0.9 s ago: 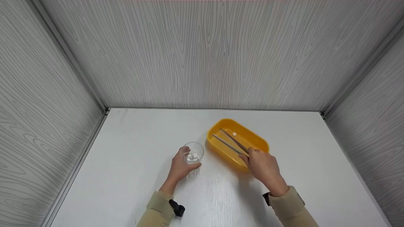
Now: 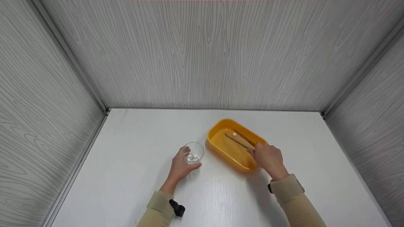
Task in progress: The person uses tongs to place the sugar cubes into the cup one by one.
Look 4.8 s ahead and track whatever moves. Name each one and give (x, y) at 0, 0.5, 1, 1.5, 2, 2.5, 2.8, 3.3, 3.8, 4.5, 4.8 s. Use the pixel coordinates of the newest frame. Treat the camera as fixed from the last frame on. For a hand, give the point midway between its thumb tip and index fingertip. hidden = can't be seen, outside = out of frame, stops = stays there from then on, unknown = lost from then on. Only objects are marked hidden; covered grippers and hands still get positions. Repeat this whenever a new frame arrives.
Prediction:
metal tongs: (245, 143) (246, 142) (247, 143) (247, 143) (247, 142) (247, 141) (248, 141) (244, 142) (234, 144) (219, 151) (218, 152)
white sugar cube: (234, 134) (234, 134) (234, 134) (234, 134) (234, 134) (235, 134) (234, 132) (229, 132) (215, 134) (199, 142) hidden
right hand: (250, 151) (250, 149) (250, 150) (250, 149) (251, 148) (251, 147) (252, 148) (249, 150) (241, 154) (229, 159) (227, 161)

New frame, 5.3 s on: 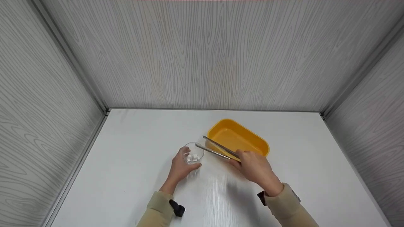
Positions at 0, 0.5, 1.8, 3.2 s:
metal tongs: (223, 151) (235, 149) (280, 145) (282, 157)
right hand: (231, 159) (243, 157) (283, 153) (283, 168)

